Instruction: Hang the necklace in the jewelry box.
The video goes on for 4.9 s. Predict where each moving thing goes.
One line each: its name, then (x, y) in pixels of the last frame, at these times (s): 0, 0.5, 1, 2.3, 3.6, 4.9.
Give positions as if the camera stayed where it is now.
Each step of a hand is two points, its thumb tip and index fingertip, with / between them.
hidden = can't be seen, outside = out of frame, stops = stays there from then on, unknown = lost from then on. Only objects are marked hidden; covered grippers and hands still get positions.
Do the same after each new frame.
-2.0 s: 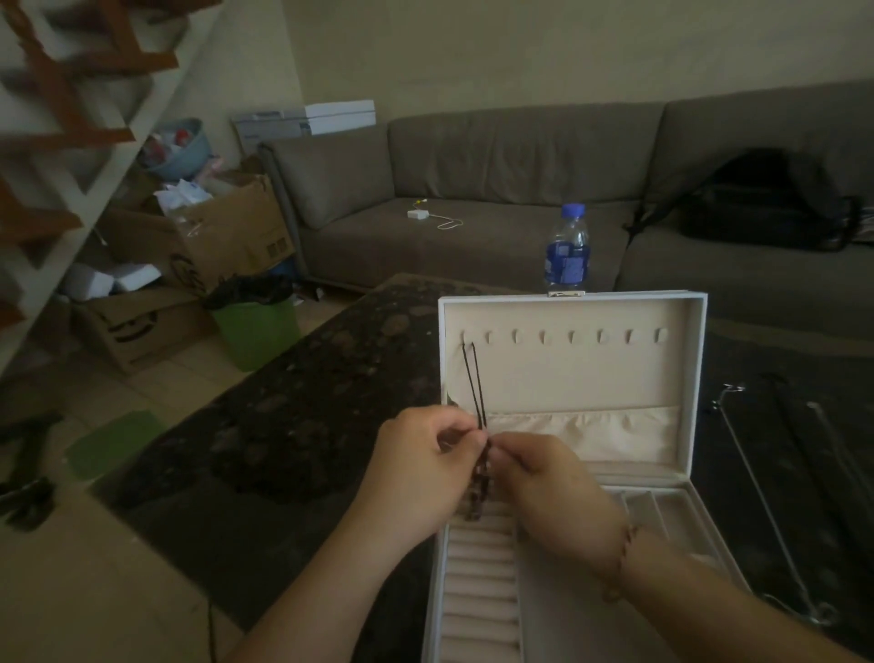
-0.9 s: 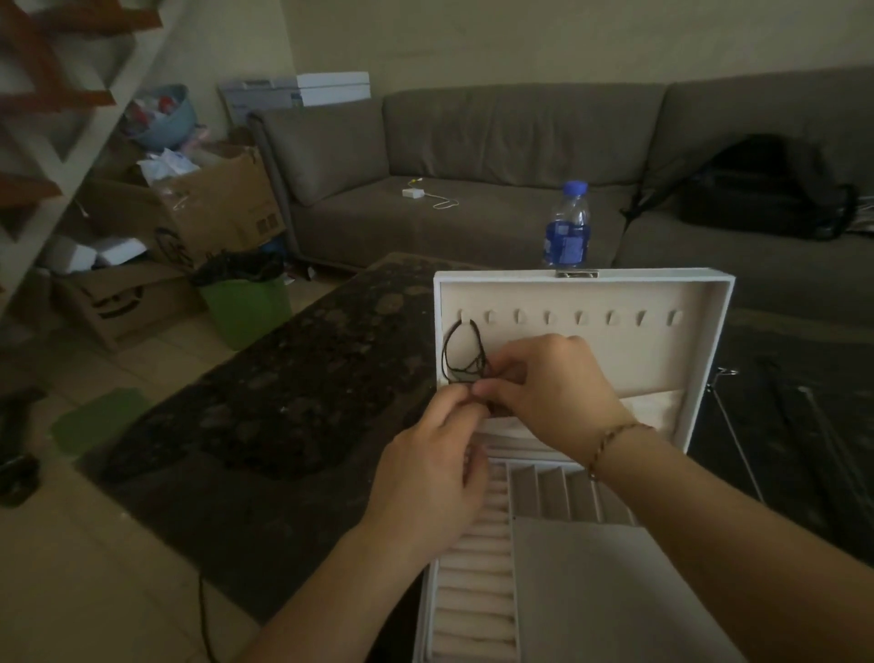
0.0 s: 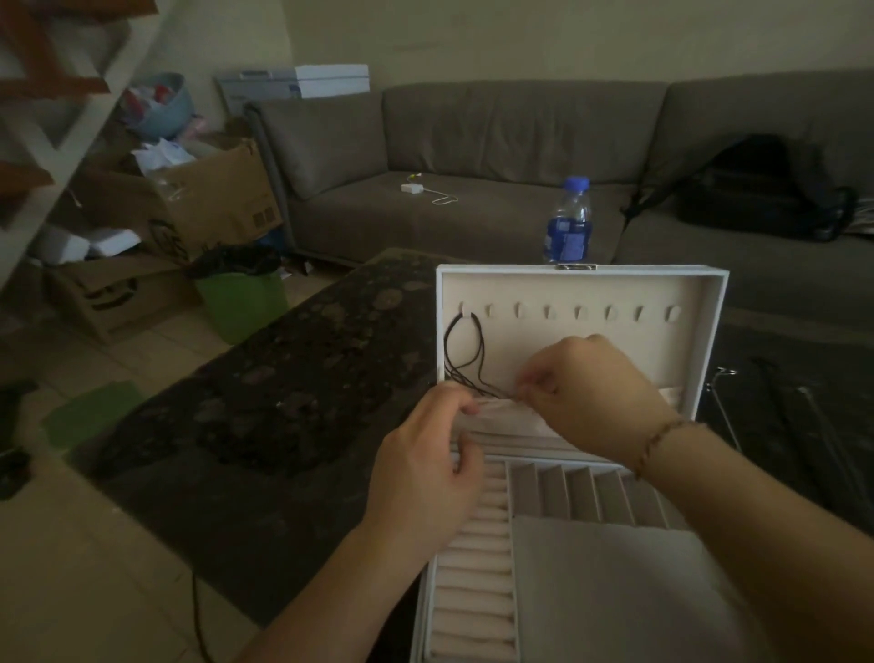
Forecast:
left hand: (471, 436)/(480, 410) (478, 436)/(483, 403) (472, 442)/(482, 427) (527, 452)/(482, 408) outside unknown
right hand: (518, 377)/(510, 385) (500, 368)/(510, 391) (471, 384)/(502, 398) outside unknown

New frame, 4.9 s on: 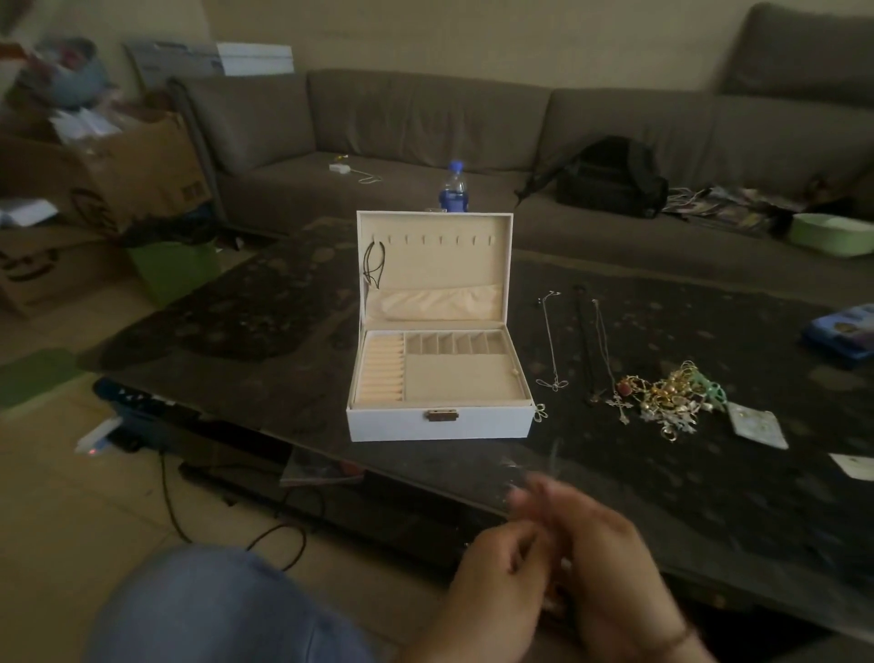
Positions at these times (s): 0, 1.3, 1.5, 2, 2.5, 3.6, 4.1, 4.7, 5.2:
thin silver chain necklace: (552, 472) (450, 438) (469, 448) (459, 251) (418, 230) (397, 238) (396, 242) (395, 266) (403, 271)
left hand: (550, 526)/(572, 558) (402, 450)/(405, 472) (459, 400)/(490, 404) (430, 289)/(445, 298) (406, 254)/(413, 257) (386, 227)/(379, 234) (388, 226)/(383, 236) (393, 286)/(401, 299) (398, 303)/(406, 277)
right hand: (537, 483)/(513, 482) (495, 428)/(496, 462) (448, 393)/(459, 409) (477, 217)/(481, 235) (427, 185)/(435, 204) (409, 234)/(420, 250) (408, 235)/(416, 257) (401, 290)/(404, 305) (416, 278)/(417, 288)

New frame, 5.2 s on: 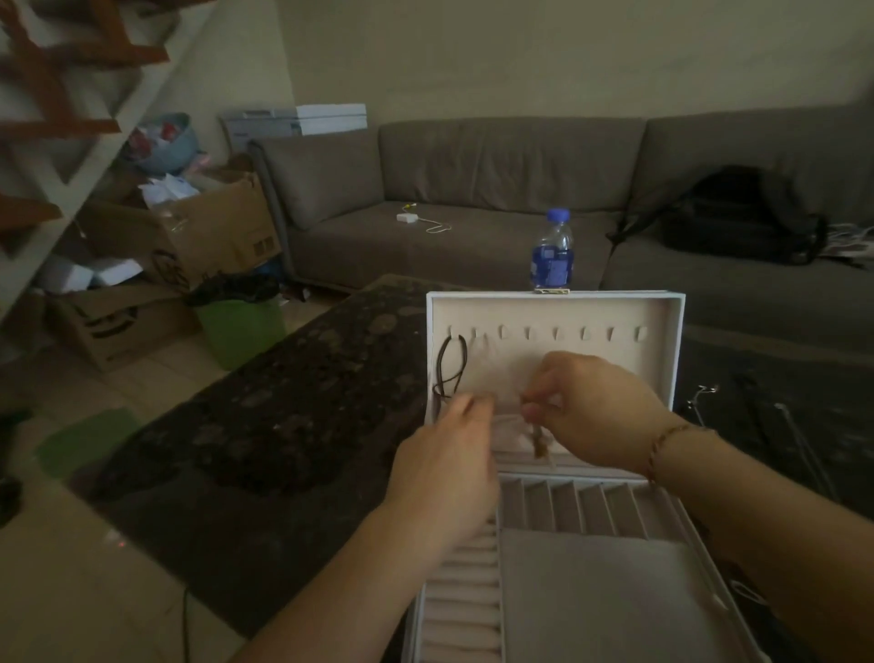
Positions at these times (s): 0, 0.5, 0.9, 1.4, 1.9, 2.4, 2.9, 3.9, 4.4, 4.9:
thin silver chain necklace: (494, 379) (484, 368) stops
dark cord necklace with flower pendant: outside outside outside outside outside outside outside outside outside (679, 428)
left hand: (487, 436)/(499, 391) (503, 459)/(514, 426) (474, 442)/(494, 418) (489, 449)/(499, 408) (481, 441)/(494, 405) (498, 445)/(497, 435) (588, 453)/(577, 433) outside outside (506, 437)/(524, 470)
right hand: (516, 396)/(517, 408) (491, 389)/(485, 395) (486, 408)/(491, 424) (510, 406)/(513, 401) (497, 456)/(482, 420) (777, 515)/(746, 473) outside/(771, 605) unknown

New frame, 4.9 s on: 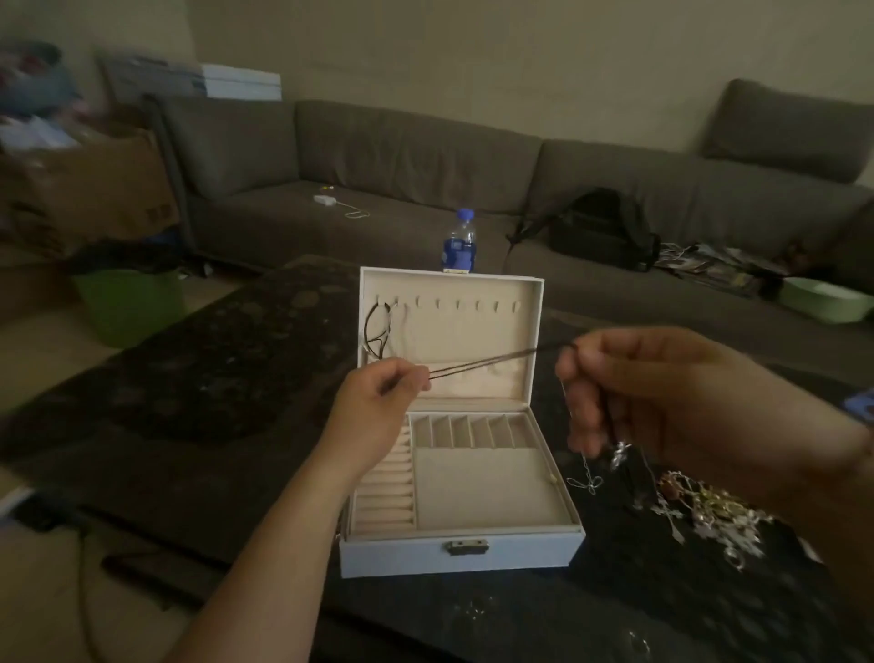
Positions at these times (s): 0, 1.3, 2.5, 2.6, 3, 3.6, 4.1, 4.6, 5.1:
dark cord necklace with flower pendant: (526, 354) (490, 393) (485, 353) (491, 388) (463, 360) (475, 410) (473, 409) (415, 334) (418, 329)
left hand: (421, 369)/(432, 391) (487, 344)/(509, 360) (448, 379)/(467, 381) (445, 380)/(464, 391) (436, 351)/(450, 338) (419, 359)/(426, 349) (427, 355)/(431, 357) (412, 352)/(418, 364) (414, 352)/(422, 365)
right hand: (577, 360)/(550, 391) (495, 322)/(487, 316) (501, 270)/(500, 272) (502, 323)/(514, 332) (455, 349)/(453, 356) (419, 344)/(420, 348) (422, 354)/(413, 365) (415, 291)/(423, 302) (430, 281)/(436, 287)

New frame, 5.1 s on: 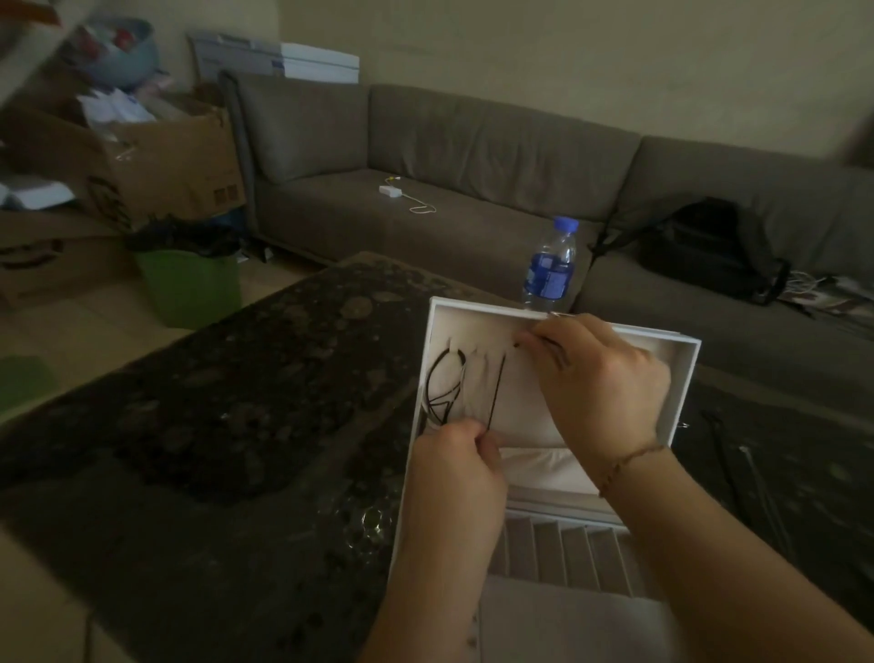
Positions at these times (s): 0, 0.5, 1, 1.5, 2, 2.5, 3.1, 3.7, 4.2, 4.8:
dark cord necklace with flower pendant: (498, 385) (506, 389) (524, 417) (512, 411) (505, 401) (507, 402) (510, 405) (511, 404) (508, 404) (503, 400)
left hand: (492, 422)/(500, 441) (496, 423)/(499, 446) (538, 426)/(498, 421) (501, 444)/(503, 422) (504, 445)/(503, 439) (503, 446)/(495, 412) (506, 447)/(496, 403) (509, 451)/(498, 414) (493, 445)/(490, 408) (491, 451)/(494, 416)
right hand: (529, 327)/(534, 334) (554, 470)/(544, 443) (630, 623)/(608, 610) (535, 374)/(537, 374) (509, 439)/(510, 411) (528, 447)/(524, 449) (523, 441)/(517, 439) (536, 439)/(537, 446) (550, 426)/(538, 403) (511, 440)/(506, 467)

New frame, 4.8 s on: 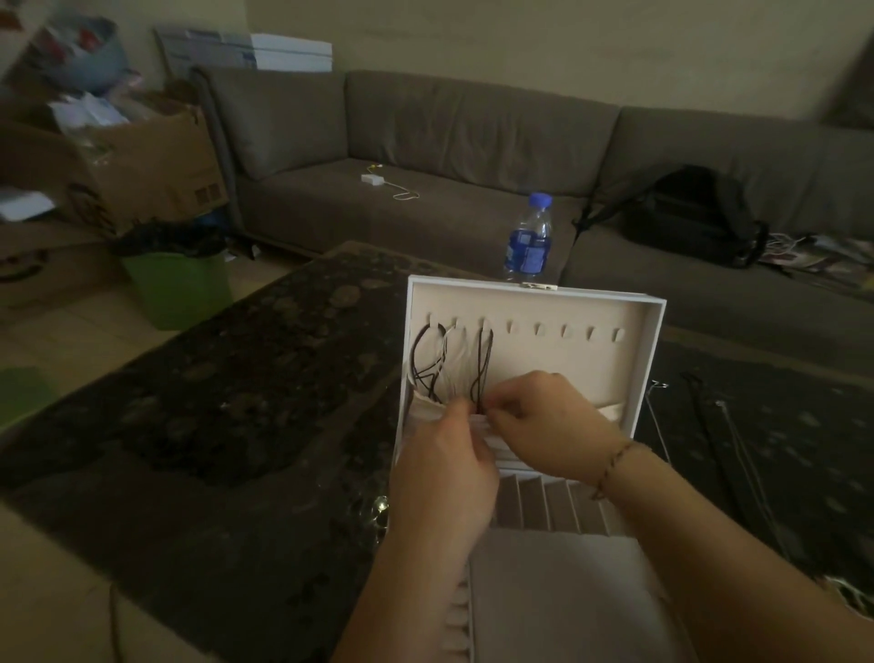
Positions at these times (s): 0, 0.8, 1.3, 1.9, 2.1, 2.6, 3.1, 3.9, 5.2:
silver necklace with bow pendant: (660, 435) (660, 435) (660, 435) (723, 508) (733, 524) (765, 571) (780, 592) outside (843, 649)
left hand: (474, 415)/(476, 384) (501, 419)/(492, 398) (592, 441)/(587, 431) (719, 535)/(712, 519) (765, 587)/(761, 574) (751, 617)/(795, 595) (722, 602)/(746, 592) outside (852, 484)/(828, 446)
right hand: (493, 405)/(489, 430) (662, 452)/(644, 427) (731, 587)/(723, 561) (707, 597)/(686, 562) (718, 632)/(690, 592) outside/(743, 617) outside outside outside

